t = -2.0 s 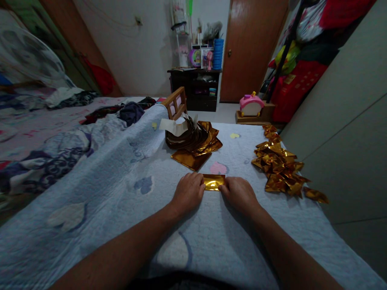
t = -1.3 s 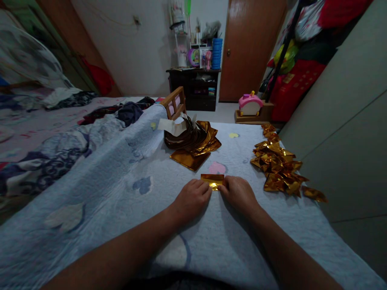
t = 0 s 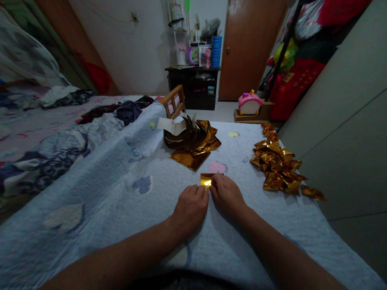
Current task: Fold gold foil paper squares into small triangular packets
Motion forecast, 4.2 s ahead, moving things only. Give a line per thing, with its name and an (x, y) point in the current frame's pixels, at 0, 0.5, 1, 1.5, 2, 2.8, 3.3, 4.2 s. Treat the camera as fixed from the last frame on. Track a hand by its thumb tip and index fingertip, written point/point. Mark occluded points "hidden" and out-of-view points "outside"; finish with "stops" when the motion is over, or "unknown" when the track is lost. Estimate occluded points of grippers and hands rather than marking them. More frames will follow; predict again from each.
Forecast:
gold foil paper square with white backing: (208, 180) (208, 180) (209, 180) (212, 181) (212, 182) (210, 183) (213, 186) (216, 186)
left hand: (202, 197)/(205, 198) (200, 196)/(203, 196) (201, 199)/(204, 197) (199, 195)/(203, 194) (200, 193)/(202, 195) (209, 187)/(209, 189) (205, 184)/(205, 189) (212, 186)/(210, 185)
right hand: (214, 184)/(211, 186) (209, 184)/(210, 183) (214, 185)/(212, 168) (224, 185)/(221, 166) (223, 184)/(220, 180) (209, 189)/(209, 188) (225, 179)/(222, 183) (223, 179)/(223, 179)

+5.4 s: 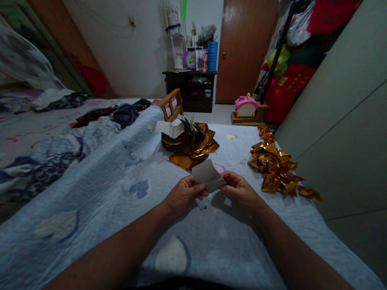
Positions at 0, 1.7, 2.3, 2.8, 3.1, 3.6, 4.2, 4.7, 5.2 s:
gold foil paper square with white backing: (209, 176) (209, 184) (214, 181) (210, 181) (207, 181) (208, 183) (210, 189) (207, 191) (207, 192)
left hand: (208, 187)/(208, 184) (205, 185)/(204, 181) (197, 184)/(207, 182) (214, 192)/(216, 186) (206, 178)/(206, 181) (205, 178)/(203, 175) (202, 185)/(205, 186) (202, 185)/(205, 185) (201, 189)/(207, 190)
right hand: (219, 187)/(219, 183) (217, 190)/(212, 176) (223, 181)/(219, 180) (215, 190)/(205, 177) (218, 187)/(212, 173) (218, 181)/(222, 170) (221, 187)/(220, 187) (211, 207)/(209, 192) (213, 211)/(210, 193)

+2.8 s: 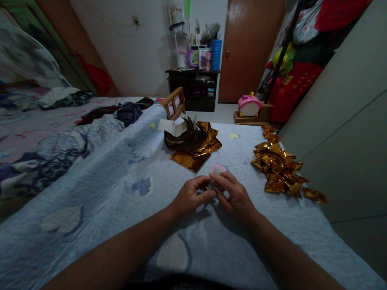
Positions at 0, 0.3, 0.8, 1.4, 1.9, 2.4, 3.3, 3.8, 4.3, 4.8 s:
gold foil paper square with white backing: (212, 180) (209, 180) (210, 183) (212, 189) (209, 190) (209, 191) (210, 184) stops
left hand: (216, 192)/(219, 185) (209, 177)/(208, 180) (207, 178)/(205, 175) (204, 184)/(207, 185) (204, 184)/(207, 185) (203, 188)/(209, 189) (207, 193)/(208, 190) (205, 188)/(207, 191) (202, 188)/(206, 184) (201, 185)/(199, 185)
right hand: (218, 190)/(207, 176) (220, 186)/(215, 172) (220, 180)/(224, 170) (223, 186)/(223, 186) (213, 207)/(211, 192) (215, 210)/(212, 192) (215, 196)/(213, 192) (214, 189)/(211, 192) (218, 182)/(217, 186) (218, 186)/(217, 187)

